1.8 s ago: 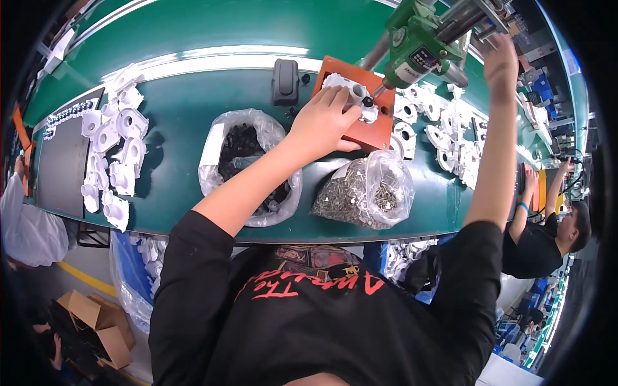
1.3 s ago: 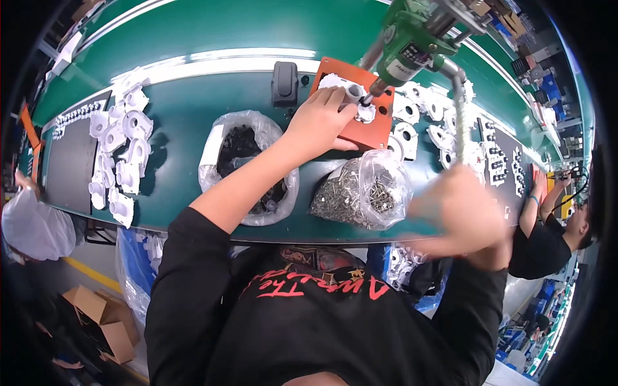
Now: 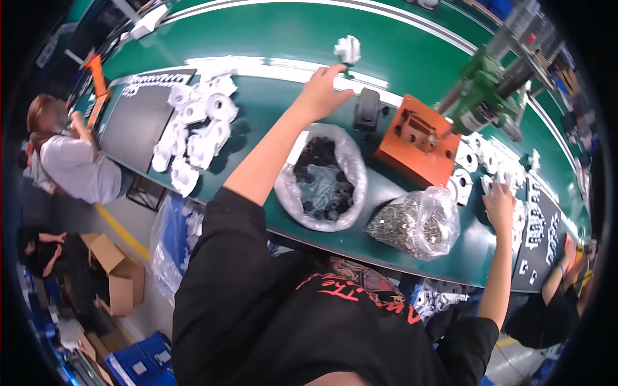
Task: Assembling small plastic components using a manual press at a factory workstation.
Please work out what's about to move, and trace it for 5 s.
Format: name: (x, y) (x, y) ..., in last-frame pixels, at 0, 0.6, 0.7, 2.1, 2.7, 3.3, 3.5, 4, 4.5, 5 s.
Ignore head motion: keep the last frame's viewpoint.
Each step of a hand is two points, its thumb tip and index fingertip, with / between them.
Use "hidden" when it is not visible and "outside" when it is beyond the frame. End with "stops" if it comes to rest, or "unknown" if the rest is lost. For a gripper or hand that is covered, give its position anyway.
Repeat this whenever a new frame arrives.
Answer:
white plastic housing assembly: (347, 49) (447, 117) stops
white plastic housing: (201, 150) (192, 153) (192, 151) (422, 192) (430, 136) (419, 135) stops
white plastic cover plate: (498, 183) (514, 180) (513, 182) (395, 159) hidden hidden hidden hidden hidden hidden
small black plastic wheel: hidden hidden hidden hidden hidden hidden hidden (329, 206) (410, 119) (430, 138)
small metal pin: hidden hidden hidden hidden hidden hidden (428, 214) (447, 216) (470, 225) (484, 232)
left hand: (346, 94)/(336, 65) (191, 142)/(180, 140) (195, 140)/(187, 136) (391, 198)/(388, 179) (410, 136)/(412, 133) (377, 173)/(383, 161) (328, 211)/(332, 204) (327, 212)/(329, 204) (405, 119)/(400, 116) (428, 132)/(425, 125)
right hand: (487, 198)/(492, 186) (529, 188)/(518, 169) (528, 193)/(516, 171) (408, 228)/(445, 174) (418, 230)/(424, 211) (425, 223)/(428, 217) (431, 218)/(433, 213) (446, 219)/(446, 213) (473, 225)/(477, 219) (486, 232)/(490, 229)

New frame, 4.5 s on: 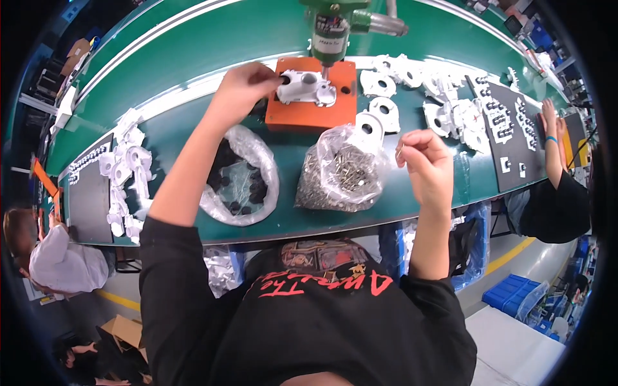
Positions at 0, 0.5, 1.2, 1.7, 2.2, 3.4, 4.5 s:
metal press lever: (391, 8) (391, 8) (391, 8) (391, 8) (391, 8) outside outside
white plastic housing: (306, 88) (306, 88) (307, 87) (309, 88) (308, 89) (318, 89) (245, 60)
small black plastic wheel: (285, 80) (325, 85) (325, 88) (325, 88) (322, 89) (326, 87) hidden
small metal pin: (398, 152) (426, 151) (338, 86) (329, 85) (322, 88) (326, 86) hidden
left hand: (278, 83)/(277, 83) (320, 81)/(315, 76) (321, 124)/(314, 85) (322, 134)/(305, 91) (321, 134)/(306, 98) (316, 96)/(304, 71) (147, 169)/(131, 163)
right hand: (404, 150)/(406, 142) (431, 151)/(433, 145) (344, 84)/(344, 81) (332, 88)/(333, 80) (397, 58)/(391, 51) unknown

